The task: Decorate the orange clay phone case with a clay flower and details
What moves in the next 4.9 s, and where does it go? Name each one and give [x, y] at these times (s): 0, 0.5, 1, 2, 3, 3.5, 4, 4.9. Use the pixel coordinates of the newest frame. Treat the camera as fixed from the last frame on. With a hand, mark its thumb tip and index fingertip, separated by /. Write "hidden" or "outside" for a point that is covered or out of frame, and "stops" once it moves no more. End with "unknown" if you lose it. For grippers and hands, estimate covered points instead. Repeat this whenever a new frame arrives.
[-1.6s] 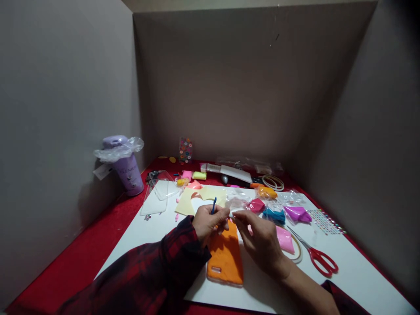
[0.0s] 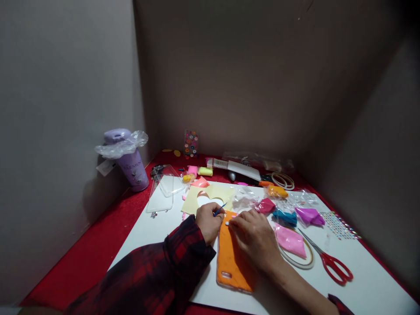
blue sculpting tool: [219, 210] [223, 215] [224, 217] [224, 219] [224, 217] [224, 217] [253, 238] [257, 246]
left hand: [222, 216]/[225, 216] [229, 224]/[226, 221] [225, 224]/[226, 224] [228, 224]/[226, 223] [227, 220]/[224, 219] [227, 219]/[225, 219] [243, 240]/[243, 207] unknown
right hand: [237, 224]/[233, 226] [235, 249]/[237, 258] [234, 248]/[236, 257] [237, 248]/[239, 259] [234, 248]/[237, 258] [236, 248]/[238, 259] [248, 242]/[241, 235] [261, 228]/[255, 240]

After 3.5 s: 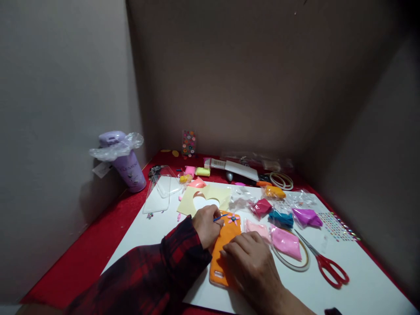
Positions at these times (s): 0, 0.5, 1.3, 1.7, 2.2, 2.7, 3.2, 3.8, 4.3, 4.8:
orange clay phone case: [224, 245] [224, 245] [224, 245] [229, 253] [225, 248] [227, 235] [233, 237] stops
blue sculpting tool: [219, 219] [245, 241] [248, 249] [246, 247] [267, 249] [265, 252] [280, 246] [271, 244] [265, 248] [264, 248]
small white clay piece: hidden hidden [222, 226] [227, 222] [228, 217] [227, 209] [232, 212] stops
left hand: [221, 220]/[220, 221] [236, 242]/[237, 208] unknown
right hand: [228, 250]/[230, 261] [239, 245]/[232, 238] [253, 231]/[247, 242] [252, 231]/[246, 240] [275, 232]/[262, 238] [264, 235]/[257, 222] [263, 241]/[260, 227] [260, 243]/[260, 235] [257, 243]/[249, 236] [257, 241]/[250, 235]

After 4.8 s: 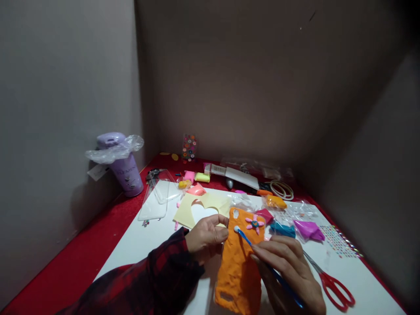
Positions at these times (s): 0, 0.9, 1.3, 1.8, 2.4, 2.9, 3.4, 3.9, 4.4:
blue sculpting tool: [271, 268] [269, 268] [269, 268] [272, 270] [276, 271] [273, 270] [280, 269] stops
small white clay piece: [236, 228] [237, 230] [237, 230] [237, 229] [238, 230] [238, 229] [238, 233] [240, 237] [241, 239]

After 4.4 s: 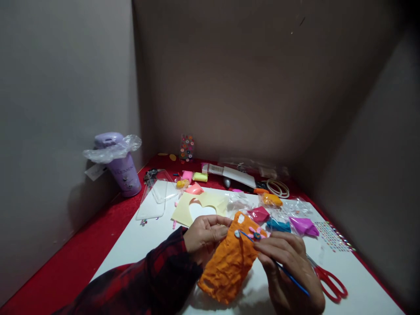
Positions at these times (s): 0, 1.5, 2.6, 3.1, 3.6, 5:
blue sculpting tool: [275, 262] [278, 262] [270, 246] [269, 243] [269, 242] [267, 235]
right hand: [263, 255]/[258, 250] [267, 261]/[263, 258] [263, 248]/[264, 248] [266, 246]/[265, 245] [266, 244]/[265, 243] [268, 234]/[268, 235]

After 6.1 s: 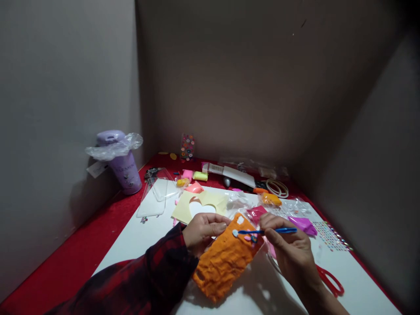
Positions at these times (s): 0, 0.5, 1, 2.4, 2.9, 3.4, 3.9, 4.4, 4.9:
orange clay phone case: [228, 257] [227, 261] [227, 262] [228, 261] [228, 262] [228, 266] [228, 268] [228, 261] [228, 260]
blue sculpting tool: [267, 231] [264, 236] [265, 234] [267, 234] [267, 235] [266, 237] [267, 240] [272, 236] [269, 238]
small white clay piece: [235, 233] [235, 233] [234, 233] [234, 232] [234, 232] [237, 239] [238, 241] [236, 237] [234, 234]
left hand: [230, 227]/[233, 225] [230, 227]/[233, 226] [230, 228]/[233, 227] [230, 227]/[232, 226] [230, 228]/[233, 226] [231, 232]/[235, 230] [232, 234]/[235, 233] [231, 231]/[233, 228] [228, 228]/[227, 224]
right hand: [268, 231]/[267, 234] [263, 238]/[264, 238] [266, 235]/[266, 236] [268, 235]/[270, 235] [267, 236]/[270, 236] [265, 239]/[267, 239] [267, 244]/[268, 244] [273, 239]/[273, 238] [263, 241]/[265, 239]

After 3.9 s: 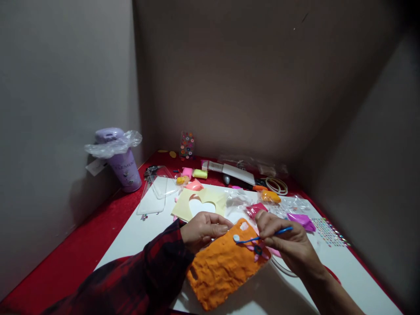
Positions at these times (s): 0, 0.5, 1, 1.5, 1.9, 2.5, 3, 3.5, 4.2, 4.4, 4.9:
orange clay phone case: [226, 263] [226, 256] [226, 255] [226, 255] [227, 256] [226, 255] [226, 253] [225, 253] [227, 258] stops
small white clay piece: [236, 237] [235, 234] [233, 231] [233, 230] [234, 232] [234, 231] [233, 229] [233, 229] [236, 236] stops
left hand: [230, 231]/[234, 229] [229, 227]/[232, 225] [227, 225]/[225, 221] [229, 224]/[226, 222] [228, 226]/[226, 222] [228, 225]/[226, 221] [229, 222]/[226, 221] [229, 223]/[226, 221] [230, 228]/[229, 226] stops

